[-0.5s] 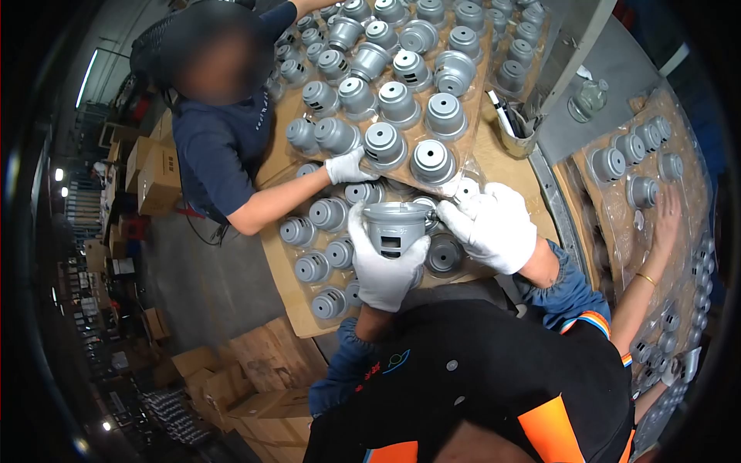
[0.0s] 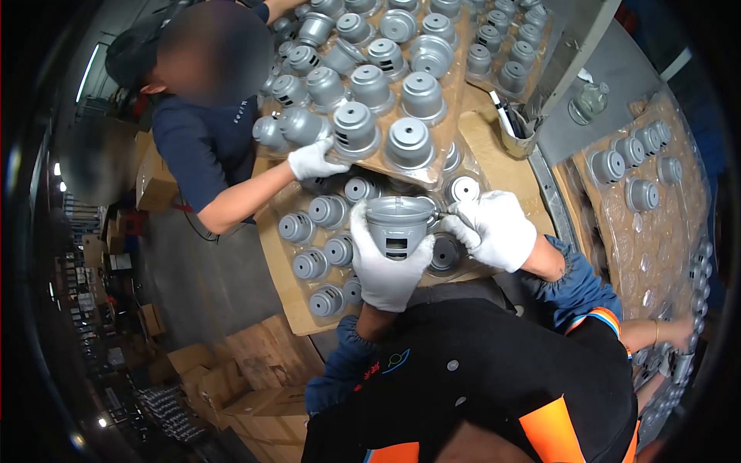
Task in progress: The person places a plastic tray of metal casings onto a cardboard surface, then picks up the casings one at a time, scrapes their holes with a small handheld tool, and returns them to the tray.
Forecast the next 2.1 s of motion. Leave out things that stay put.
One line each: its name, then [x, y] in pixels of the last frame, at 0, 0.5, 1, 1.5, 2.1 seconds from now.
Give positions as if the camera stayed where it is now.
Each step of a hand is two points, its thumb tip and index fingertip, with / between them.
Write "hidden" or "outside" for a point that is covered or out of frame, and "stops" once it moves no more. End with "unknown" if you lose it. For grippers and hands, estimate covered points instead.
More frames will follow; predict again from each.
small metal scraping tool: [447, 215] [461, 224] [462, 214] [457, 228] [446, 220]
left hand: [428, 240]/[363, 200] [429, 239]/[373, 206] [422, 239]/[400, 204] [432, 248]/[388, 207] [427, 248]/[381, 207]
right hand: [450, 225]/[456, 219] [461, 212]/[459, 232] [459, 223]/[453, 208] [450, 237]/[457, 229] [455, 201]/[460, 228]

